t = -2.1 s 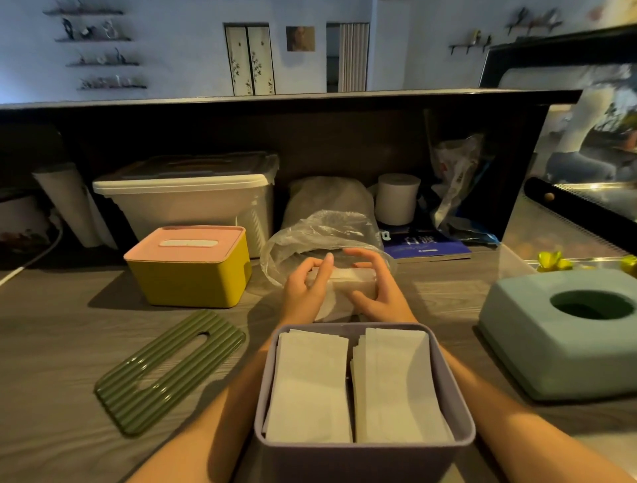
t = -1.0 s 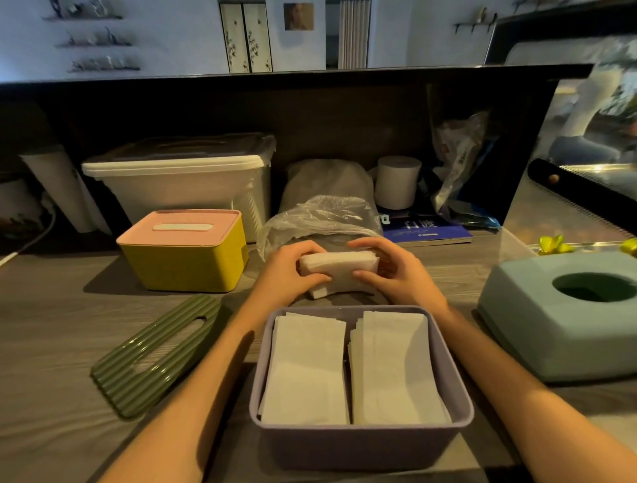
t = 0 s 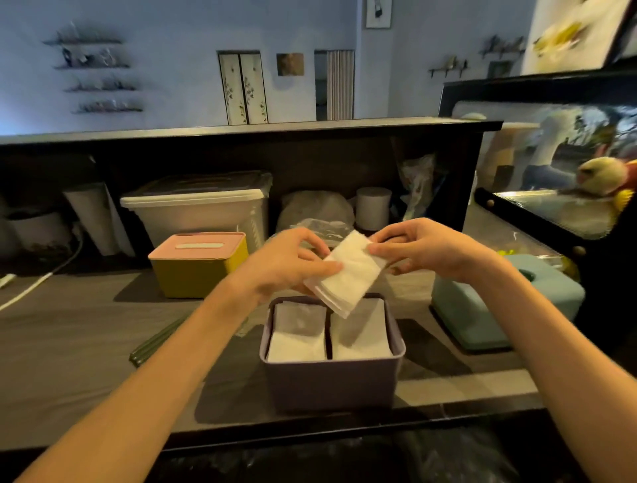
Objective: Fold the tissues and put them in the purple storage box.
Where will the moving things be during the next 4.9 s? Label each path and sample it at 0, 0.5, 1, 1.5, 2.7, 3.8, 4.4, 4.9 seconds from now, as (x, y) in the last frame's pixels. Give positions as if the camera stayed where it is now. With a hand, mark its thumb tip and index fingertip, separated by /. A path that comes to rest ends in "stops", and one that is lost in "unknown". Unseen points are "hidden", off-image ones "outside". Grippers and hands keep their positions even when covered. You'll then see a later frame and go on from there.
stack of white tissues: (346, 273) (363, 323) (363, 332) stops
clear plastic bag of tissues: (317, 217) (317, 217) (317, 217) (318, 235) (315, 244) (314, 229) (309, 222) (309, 222)
left hand: (343, 266)/(332, 252) (365, 346)/(337, 311) (313, 276)/(302, 261) (295, 246)/(313, 239) (280, 188)/(284, 198) (275, 153)/(285, 166) (303, 264)/(301, 272) (309, 257)/(311, 253)
right hand: (367, 250)/(363, 249) (356, 298)/(364, 288) (348, 269)/(360, 261) (332, 229)/(344, 206) (339, 200)/(341, 207) (353, 173)/(351, 174) (333, 266)/(327, 268) (343, 271)/(323, 250)

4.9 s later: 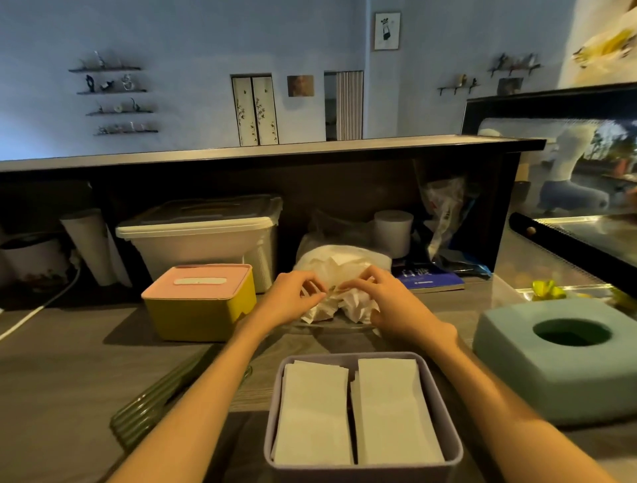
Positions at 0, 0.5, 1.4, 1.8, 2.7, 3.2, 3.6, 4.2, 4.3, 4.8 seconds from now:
stack of white tissues: hidden (359, 300) (320, 314) (331, 307) (320, 310) (321, 311) (315, 313) (319, 315) (318, 315) (323, 314)
left hand: (325, 294)/(326, 289) (325, 315)/(328, 314) (301, 267)/(337, 282) (331, 299)/(334, 302) (322, 292)/(323, 301) (323, 287)/(317, 289) (325, 306)/(326, 311) (327, 304)/(333, 306) (325, 305)/(332, 306) (300, 275)/(329, 289)
right hand: (363, 310)/(340, 286) (350, 300)/(350, 289) (327, 282)/(327, 272) (351, 269)/(353, 253) (399, 251)/(402, 228) (330, 295)/(338, 282) (350, 263)/(345, 256) (354, 272)/(346, 262) (351, 277)/(336, 269) (341, 284)/(338, 281)

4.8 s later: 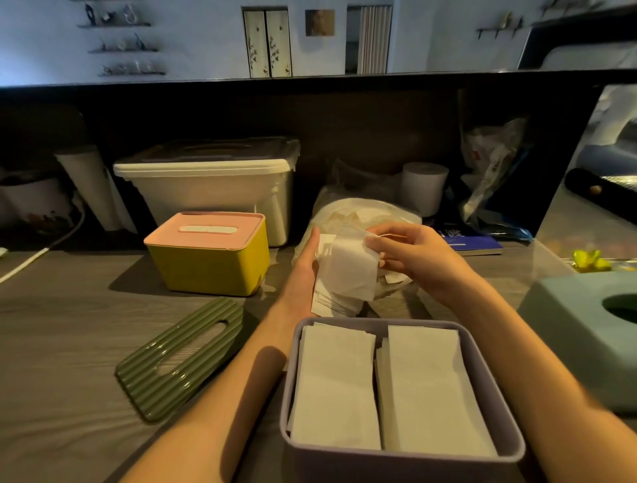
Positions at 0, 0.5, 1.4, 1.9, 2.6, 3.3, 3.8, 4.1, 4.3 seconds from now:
stack of white tissues: (344, 272) (342, 275) (336, 231) (356, 263) (357, 265) (347, 279) (355, 273) (351, 276) (347, 280)
left hand: (321, 227)/(351, 245) (331, 238)/(353, 247) (335, 231)/(339, 232) (344, 218)/(362, 229) (368, 257)/(361, 237) (358, 263)/(367, 263) (357, 239)/(372, 258) (363, 263)/(373, 265) (359, 254)/(367, 270)
right hand: (367, 240)/(363, 237) (364, 246)/(366, 240) (356, 260)/(354, 250) (370, 234)/(376, 231) (384, 224)/(381, 237) (435, 196)/(427, 190) (378, 234)/(378, 244) (412, 211)/(405, 207) (403, 210)/(391, 198)

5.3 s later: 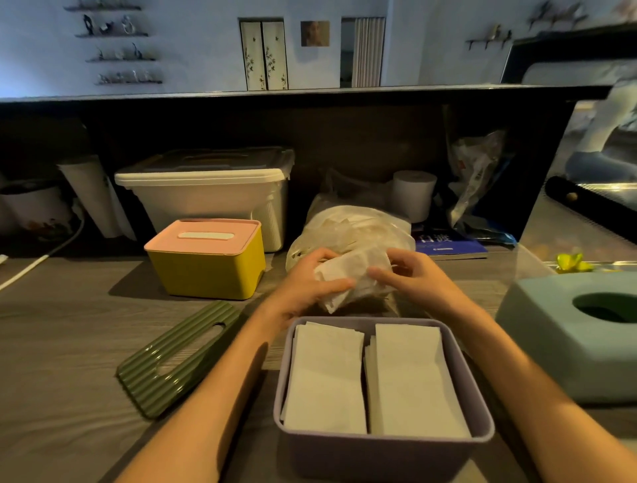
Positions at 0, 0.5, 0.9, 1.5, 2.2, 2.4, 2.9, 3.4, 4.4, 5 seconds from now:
stack of white tissues: (352, 276) (347, 279) (344, 280) (348, 284) (361, 259) (382, 276) (428, 364) (427, 377) stops
stack of white tissues: hidden hidden hidden hidden hidden hidden hidden hidden (375, 244) (351, 267)
left hand: (355, 284)/(346, 262) (341, 261)/(336, 255) (333, 253)/(334, 258) (347, 290)/(341, 268) (351, 261)/(346, 238) (370, 268)/(360, 263) (431, 384)/(388, 338) (413, 352)/(370, 316) (326, 249)/(326, 252) (327, 230)/(363, 244)
right hand: (369, 269)/(364, 259) (353, 289)/(357, 248) (346, 297)/(349, 253) (364, 285)/(356, 262) (391, 262)/(381, 238) (409, 257)/(401, 245) (418, 303)/(412, 295) (398, 295)/(401, 287) (382, 243)/(381, 228) (362, 249)/(371, 226)

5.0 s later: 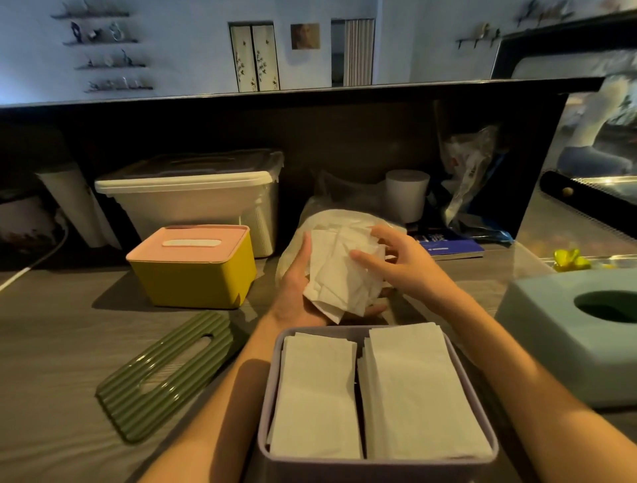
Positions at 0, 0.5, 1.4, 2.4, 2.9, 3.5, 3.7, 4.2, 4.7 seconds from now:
left hand: (317, 234)/(355, 247) (340, 262)/(341, 251) (333, 251)/(350, 271) (331, 247)/(345, 259) (362, 283)/(371, 282) (360, 272)/(354, 275) (341, 244)/(360, 260) (358, 274)/(368, 282) (340, 248)/(358, 264)
right hand: (354, 252)/(363, 228) (369, 247)/(369, 227) (368, 244)/(366, 236) (373, 236)/(364, 235) (347, 250)/(342, 231) (390, 211)/(377, 202) (354, 249)/(351, 242) (380, 235)/(380, 230) (363, 241)/(358, 237)

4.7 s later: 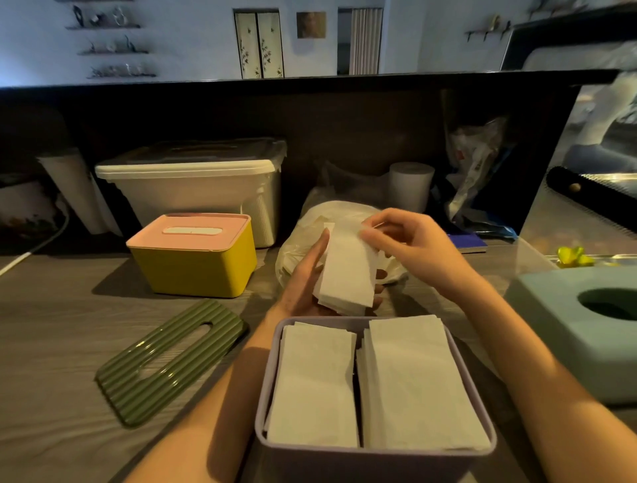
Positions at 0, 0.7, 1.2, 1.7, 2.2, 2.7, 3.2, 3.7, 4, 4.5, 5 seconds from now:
stack of white tissues: (348, 267) (357, 264) (361, 262) (357, 263) (346, 273) (347, 269) (346, 279) (343, 278) (343, 279) (346, 282) (327, 255)
left hand: (341, 239)/(359, 256) (372, 278)/(371, 269) (349, 245)/(365, 257) (363, 270)/(378, 279) (331, 229)/(361, 256) (350, 273)/(339, 254) (331, 249)/(333, 265) (328, 249)/(327, 253) (350, 275)/(340, 260) (334, 286)/(331, 265) (318, 245)/(307, 241)
right hand: (366, 232)/(360, 228) (386, 212)/(381, 209) (377, 213)/(368, 210) (392, 209)/(385, 202) (356, 239)/(349, 232) (357, 262)/(357, 246) (353, 294)/(346, 247) (345, 299)/(342, 248) (358, 287)/(352, 250) (366, 290)/(364, 265) (360, 238)/(349, 217)

